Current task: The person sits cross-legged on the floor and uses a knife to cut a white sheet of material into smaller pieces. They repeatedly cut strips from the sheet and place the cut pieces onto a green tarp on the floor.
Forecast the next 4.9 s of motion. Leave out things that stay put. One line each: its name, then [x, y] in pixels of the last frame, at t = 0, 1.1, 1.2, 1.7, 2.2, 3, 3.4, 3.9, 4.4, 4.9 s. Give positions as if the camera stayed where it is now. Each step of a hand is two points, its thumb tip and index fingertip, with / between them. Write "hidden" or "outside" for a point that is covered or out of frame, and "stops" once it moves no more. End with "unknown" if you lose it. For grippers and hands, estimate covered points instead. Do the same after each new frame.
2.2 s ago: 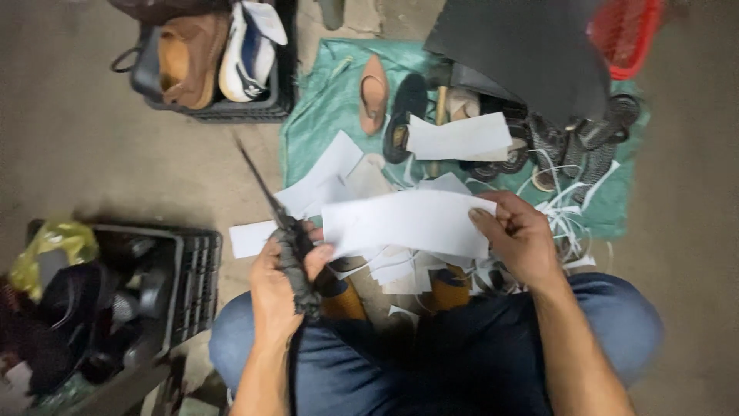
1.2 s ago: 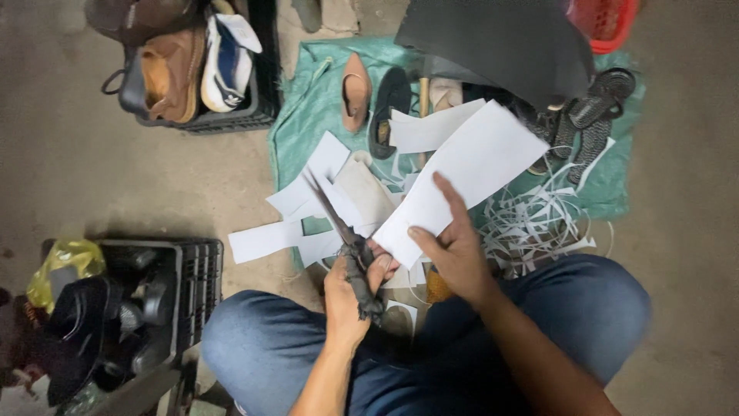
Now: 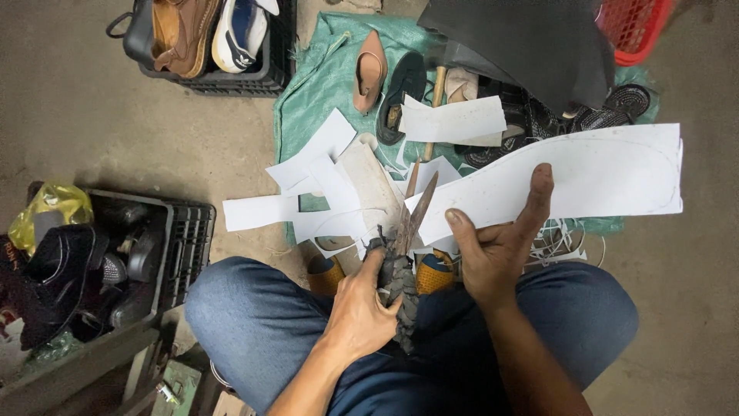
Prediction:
large scissors with cloth-wrapped handles: [401, 257] [394, 265] [393, 268] [389, 271] [386, 270] [387, 271] [387, 267] [386, 264] [377, 256] [379, 255]
white sheet with traced insole outline: [554, 179] [547, 156] [546, 155] [528, 156] [516, 160] [503, 168] [492, 175] [472, 181] [453, 184] [448, 175]
left hand: [403, 296]/[396, 268] [382, 300]/[381, 268] [381, 303]/[380, 274] [378, 310]/[374, 278] [374, 308]/[372, 274] [378, 306]/[376, 280] [377, 300]/[382, 279] [375, 297]/[378, 274] [370, 293]/[366, 268] [377, 293]/[370, 273]
right hand: [457, 213]/[543, 178] [460, 218]/[528, 159] [461, 220]/[527, 158] [452, 230]/[501, 164] [444, 234]/[487, 169] [436, 242]/[473, 177] [427, 246]/[461, 184] [417, 249]/[444, 188] [457, 220]/[447, 194] [442, 220]/[438, 187]

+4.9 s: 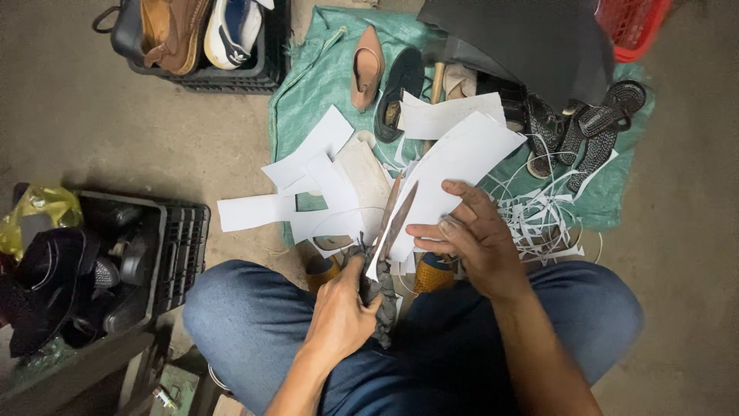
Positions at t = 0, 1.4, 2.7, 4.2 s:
white sheet with traced insole outline: [453, 176] [444, 174] [434, 191] [425, 212]
left hand: [380, 296]/[372, 275] [374, 288]/[370, 270] [383, 282]/[374, 264] [378, 280]/[374, 256]
right hand: [446, 221]/[442, 188] [433, 230]/[425, 207] [430, 234]/[425, 207] [432, 247]/[423, 225]

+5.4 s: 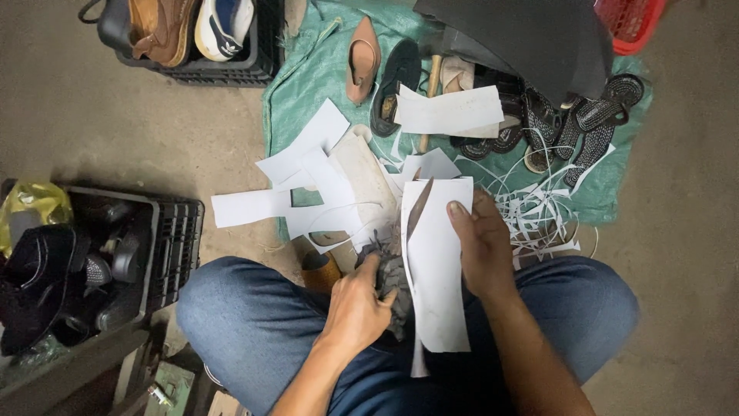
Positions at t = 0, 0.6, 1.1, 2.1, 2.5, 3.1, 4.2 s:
large scissors with cloth-wrapped handles: [393, 254] [394, 254] [396, 257] [388, 262] [385, 272] [385, 282] [399, 297]
white sheet with traced insole outline: [438, 261] [439, 262] [445, 262] [453, 267] [462, 274] [462, 289] [489, 299]
left hand: [392, 291]/[383, 270] [396, 292]/[384, 269] [391, 288]/[388, 267] [379, 299]/[375, 277] [374, 312]/[369, 282] [377, 322]/[374, 292] [384, 334]/[383, 306]
right hand: [455, 206]/[448, 189] [449, 210]/[443, 197] [453, 209]/[448, 198] [447, 225]/[440, 218] [449, 235]/[437, 227] [446, 249]/[431, 238] [461, 266]/[460, 264]

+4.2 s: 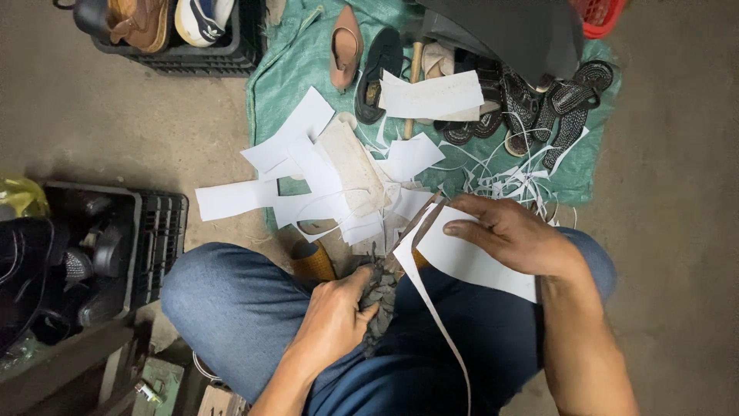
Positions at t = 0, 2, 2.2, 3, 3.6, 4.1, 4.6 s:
large scissors with cloth-wrapped handles: [389, 268] [386, 246] [384, 247] [396, 255] [400, 252] [399, 261] [396, 265]
white sheet with traced insole outline: [476, 259] [501, 238] [504, 239] [545, 223] [545, 226] [548, 215] [540, 211]
left hand: [376, 304]/[374, 278] [382, 285]/[375, 261] [380, 284]/[374, 249] [383, 292]/[380, 260] [393, 295]/[385, 261] [385, 297]/[383, 271] [380, 300]/[382, 275]
right hand: [449, 228]/[447, 229] [424, 236]/[435, 236] [439, 231]/[420, 244] [457, 223]/[469, 217] [458, 226]/[463, 218] [461, 228]/[468, 217] [460, 228]/[473, 210]

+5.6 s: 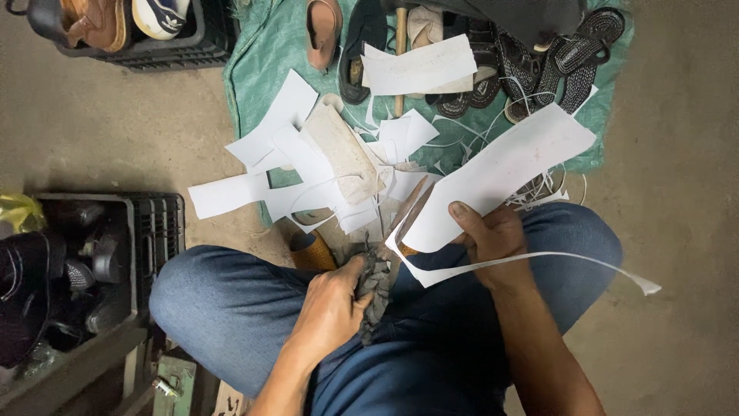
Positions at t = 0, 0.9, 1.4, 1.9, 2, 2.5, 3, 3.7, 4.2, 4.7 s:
large scissors with cloth-wrapped handles: [385, 254] [348, 256] [391, 235] [392, 237] [392, 238] [392, 238] [378, 237] stops
white sheet with traced insole outline: [499, 173] [660, 86] [490, 136] [474, 147] [474, 148] [471, 153] [444, 159] [449, 160] [451, 157] [444, 163]
left hand: [367, 295]/[365, 280] [352, 264]/[351, 246] [383, 282]/[377, 246] [388, 281]/[377, 233] [388, 281]/[378, 235] [381, 276]/[382, 254] [368, 276]/[364, 242] [371, 277]/[361, 245] [368, 272]/[363, 242] [370, 272]/[363, 252]
right hand: [453, 207]/[454, 215] [573, 145]/[593, 121] [477, 173]/[472, 149] [464, 181]/[454, 156] [463, 183]/[454, 155] [460, 185]/[451, 164] [481, 183]/[497, 124] [466, 150]/[450, 192] [464, 153]/[453, 193] [456, 163]/[425, 178]

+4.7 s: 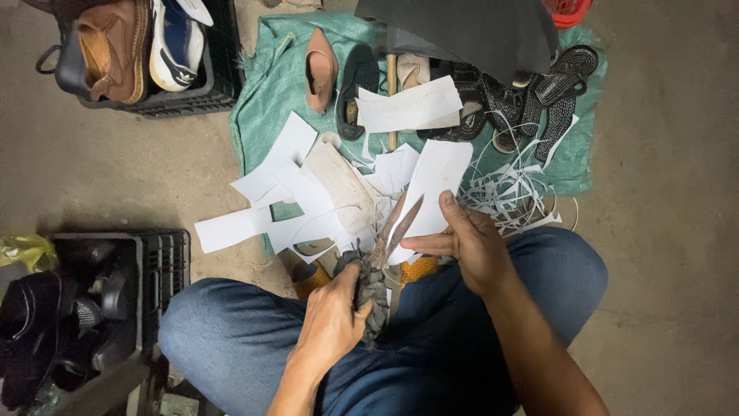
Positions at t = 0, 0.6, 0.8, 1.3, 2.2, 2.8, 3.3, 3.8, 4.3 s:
white sheet with traced insole outline: [431, 196] [427, 197] [427, 198] [431, 197] [435, 199] [432, 205] [426, 214] [428, 215] [423, 218]
left hand: [367, 301]/[360, 282] [373, 302]/[365, 273] [370, 299]/[363, 271] [371, 302]/[365, 277] [375, 300]/[372, 279] [377, 295]/[374, 270] [378, 301]/[376, 269] [376, 300]/[375, 275] [378, 296]/[373, 268]
right hand: [441, 196]/[414, 210] [437, 205]/[427, 234] [438, 207]/[453, 256] [439, 235]/[434, 202] [443, 213]/[413, 218] [436, 221]/[428, 251] [442, 213]/[437, 229] [445, 213]/[439, 226] [436, 217]/[438, 237]

